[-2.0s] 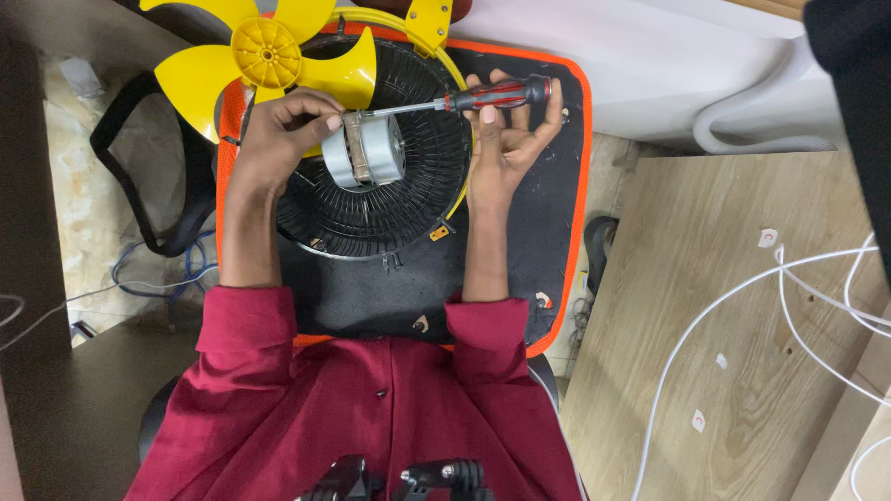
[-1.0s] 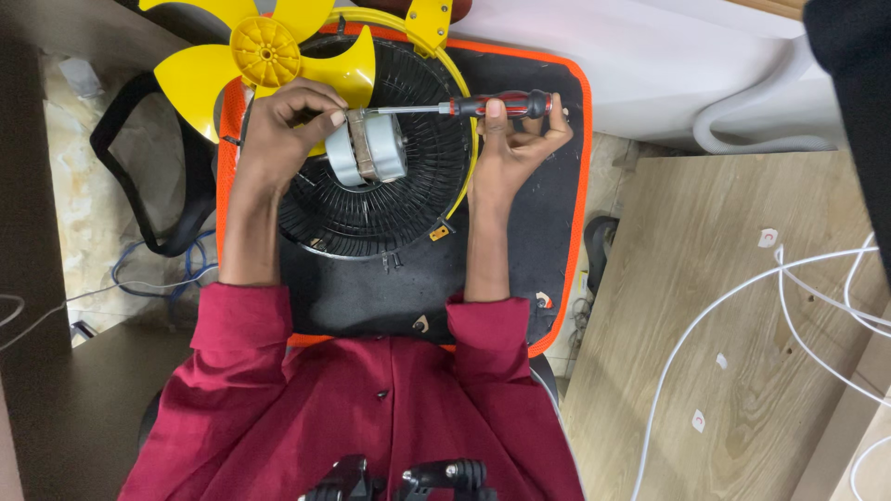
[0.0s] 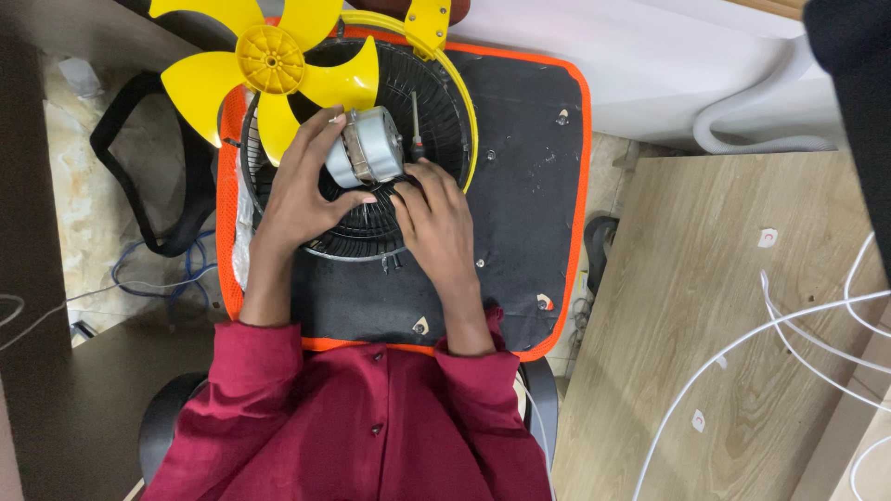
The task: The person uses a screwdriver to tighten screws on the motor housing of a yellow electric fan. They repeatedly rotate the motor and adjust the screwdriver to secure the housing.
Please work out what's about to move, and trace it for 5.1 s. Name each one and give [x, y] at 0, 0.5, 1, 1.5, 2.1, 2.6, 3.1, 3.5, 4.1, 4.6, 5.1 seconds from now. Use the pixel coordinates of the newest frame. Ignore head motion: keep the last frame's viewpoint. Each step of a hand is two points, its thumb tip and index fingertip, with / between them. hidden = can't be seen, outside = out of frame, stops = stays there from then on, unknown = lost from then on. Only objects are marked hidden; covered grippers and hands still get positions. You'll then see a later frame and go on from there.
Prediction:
silver fan motor: [363, 146] [321, 129] [344, 163] [351, 149] [356, 150] [357, 148] [352, 143] [353, 143] [357, 141] [356, 142] [340, 79]
left hand: [374, 204]/[343, 118] [335, 175]/[278, 100] [345, 207]/[329, 142] [352, 280]/[356, 217] [367, 269]/[358, 230] [367, 262]/[362, 217] [352, 267]/[348, 227] [345, 272]/[336, 239] [347, 264]/[336, 242] [353, 259]/[319, 247] [344, 254]/[316, 245]
right hand: [393, 196]/[400, 183] [382, 203]/[394, 186] [385, 213]/[390, 197] [391, 206]/[393, 194] [414, 201]/[414, 190] [378, 288]/[378, 254] [367, 270]/[377, 257] [362, 271]/[381, 265] [367, 268]/[382, 264] [362, 285]/[387, 282] [383, 263]/[388, 251]

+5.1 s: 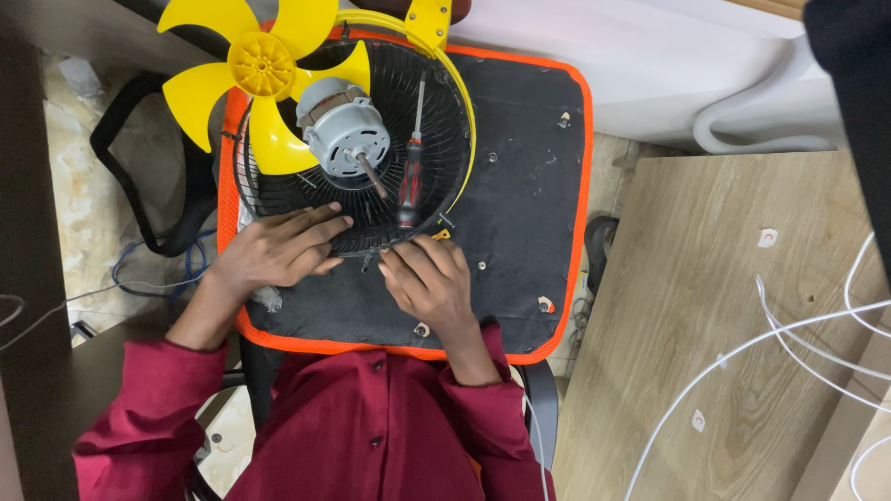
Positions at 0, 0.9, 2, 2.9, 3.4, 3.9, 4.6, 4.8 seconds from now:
left hand: [343, 255]/[314, 246] [347, 256]/[318, 247] [338, 255]/[307, 242] [345, 251]/[319, 246] [346, 233]/[336, 227] [342, 171]/[357, 160] [347, 177]/[348, 172] [347, 177]/[348, 166]
right hand: [382, 264]/[387, 252] [347, 283]/[367, 226] [362, 258]/[381, 215] [416, 207]/[429, 195] [409, 180]/[409, 171] [398, 186]/[401, 176] [398, 186]/[400, 176] [381, 192]/[384, 173]

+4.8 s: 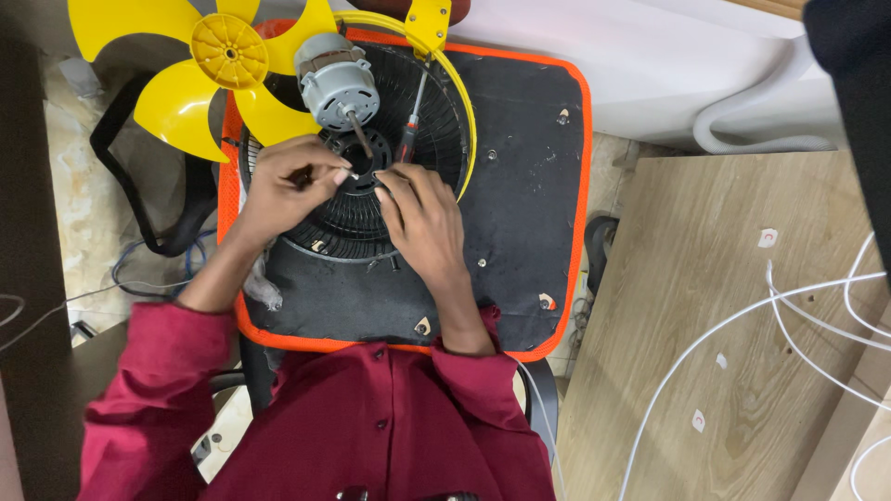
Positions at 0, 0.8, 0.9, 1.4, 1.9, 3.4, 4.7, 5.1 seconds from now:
silver fan motor: [337, 84] [337, 84] [344, 82] [339, 87] [330, 165] [338, 152] stops
left hand: [344, 177]/[345, 166] [381, 115]/[339, 42] [386, 110]/[344, 41] [352, 119]/[335, 51] [319, 205]/[342, 162] [377, 177]/[384, 171] stops
right hand: [378, 191]/[381, 172] [399, 169]/[401, 154] [399, 170]/[403, 153] [404, 177]/[400, 159] [401, 179]/[399, 164] [397, 175]/[395, 181] [393, 174]/[390, 178] [388, 172]/[385, 183]

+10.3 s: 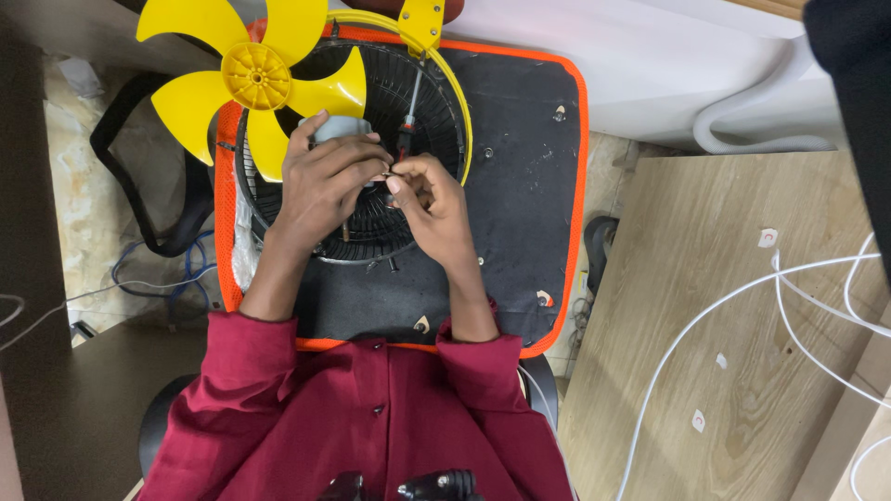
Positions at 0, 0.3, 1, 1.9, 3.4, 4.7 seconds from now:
left hand: [375, 169]/[380, 169] [375, 168]/[383, 168] [374, 169]/[380, 169] [374, 167]/[379, 167] [372, 164]/[374, 164] [359, 159]/[364, 155]
right hand: [395, 182]/[395, 176] [392, 179]/[393, 184] [390, 176]/[392, 176] [391, 181]/[396, 172] [389, 181]/[391, 162] [407, 156]/[405, 130]

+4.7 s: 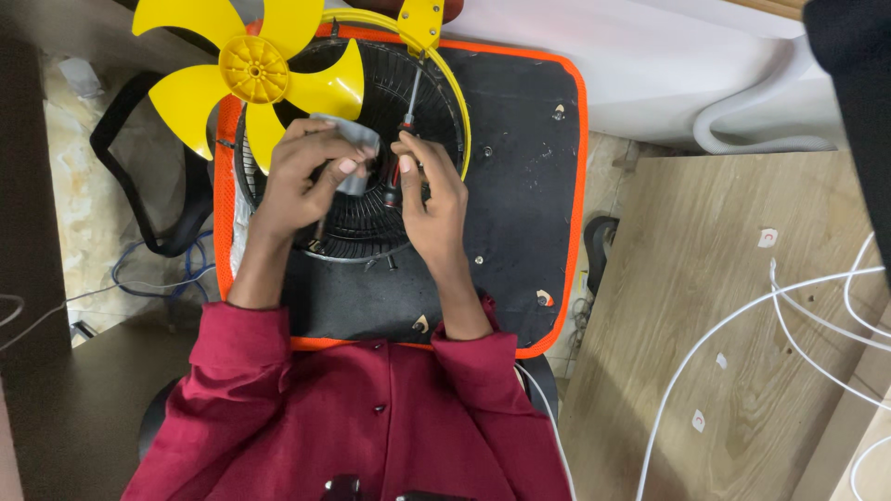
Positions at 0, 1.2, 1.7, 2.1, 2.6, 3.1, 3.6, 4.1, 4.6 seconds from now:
silver fan motor: [344, 153] [353, 158] [353, 154] [356, 182] [352, 177] [350, 169] [350, 167] stops
left hand: [356, 160]/[361, 155] [329, 110]/[332, 110] [325, 113]/[325, 112] [343, 133]/[346, 132] [319, 141]/[324, 134] [330, 113]/[335, 111] stops
right hand: [404, 156]/[402, 131] [403, 156]/[392, 128] [393, 150]/[383, 124] [399, 157]/[386, 139] [393, 157]/[380, 141] [378, 180]/[373, 158] [370, 173]/[374, 159] [370, 166]/[376, 161] [349, 185]/[350, 163]

